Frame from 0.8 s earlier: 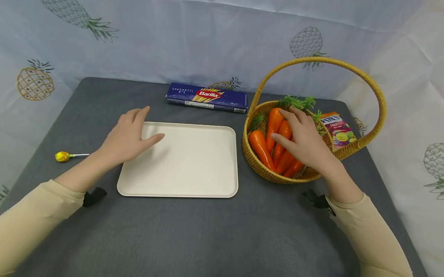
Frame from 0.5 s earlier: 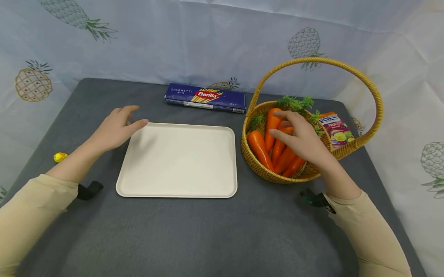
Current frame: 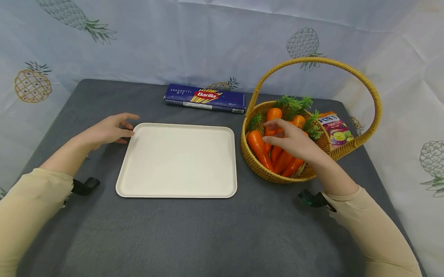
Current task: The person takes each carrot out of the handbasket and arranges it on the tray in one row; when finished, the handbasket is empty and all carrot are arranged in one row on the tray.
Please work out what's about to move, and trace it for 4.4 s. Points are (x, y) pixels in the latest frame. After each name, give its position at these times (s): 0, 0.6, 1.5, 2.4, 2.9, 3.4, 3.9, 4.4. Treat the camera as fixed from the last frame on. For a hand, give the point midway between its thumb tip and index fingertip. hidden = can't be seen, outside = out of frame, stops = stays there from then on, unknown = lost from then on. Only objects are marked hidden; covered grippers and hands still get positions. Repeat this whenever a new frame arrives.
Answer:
orange carrot with green top: (259, 148) (259, 148) (259, 148) (259, 150) (259, 149) (268, 144) (268, 139) (254, 147)
right hand: (264, 131) (266, 118) (254, 129) (249, 140) (251, 140) (258, 131) (260, 121) (245, 128)

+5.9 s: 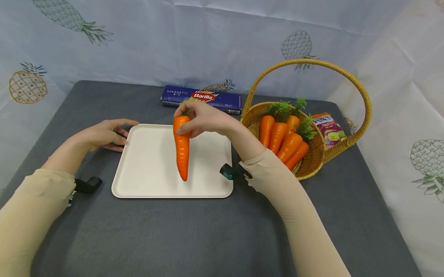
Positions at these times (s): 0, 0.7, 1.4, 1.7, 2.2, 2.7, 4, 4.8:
orange carrot with green top: (182, 146) (158, 152) (139, 154) (139, 154) (133, 154) stops
right hand: (174, 125) (151, 131) (136, 135) (135, 134) (136, 133) (139, 132) (130, 86) (209, 77)

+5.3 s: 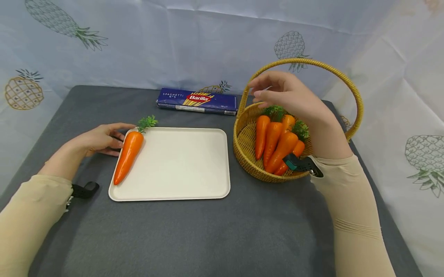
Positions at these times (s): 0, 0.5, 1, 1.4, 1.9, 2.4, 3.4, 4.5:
orange carrot with green top: (262, 135) (262, 135) (262, 135) (262, 135) (253, 136) (253, 138) (257, 142) (257, 131)
right hand: (253, 88) (274, 93) (267, 98) (265, 102) (259, 113) (255, 120) (254, 128) (257, 112)

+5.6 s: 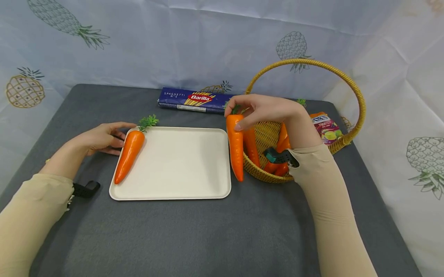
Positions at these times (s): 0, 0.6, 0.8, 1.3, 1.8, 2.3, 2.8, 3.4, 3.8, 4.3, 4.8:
orange carrot with green top: (236, 145) (210, 148) (201, 149) (183, 153) (169, 157) (156, 158) (150, 159) stops
right hand: (231, 121) (203, 126) (193, 128) (175, 132) (162, 135) (150, 138) (145, 138) (144, 138) (143, 137) (142, 137) (146, 134)

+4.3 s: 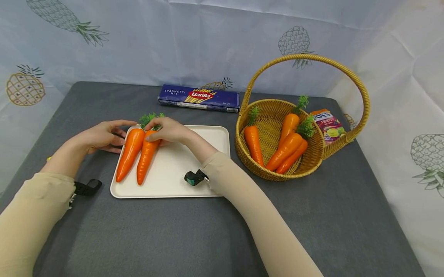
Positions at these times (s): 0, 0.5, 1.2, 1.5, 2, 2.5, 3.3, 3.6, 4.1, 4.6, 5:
orange carrot with green top: (146, 155) (148, 157) (156, 158) stops
right hand: (142, 135) (147, 132) (149, 120) (153, 110) (172, 96) (203, 87) (249, 92) (255, 96) (260, 105) (257, 115) (255, 122)

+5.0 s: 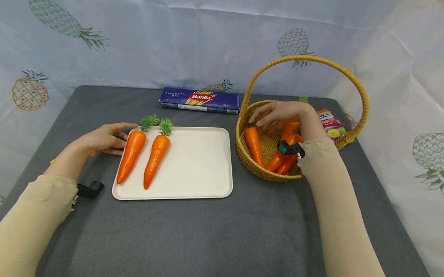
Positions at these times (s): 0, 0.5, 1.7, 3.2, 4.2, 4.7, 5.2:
orange carrot with green top: (254, 145) (254, 145) (257, 149) (244, 141) (202, 142) (189, 148) (180, 152)
right hand: (255, 123) (252, 126) (247, 137) (232, 121) (187, 122) (175, 129) (167, 130)

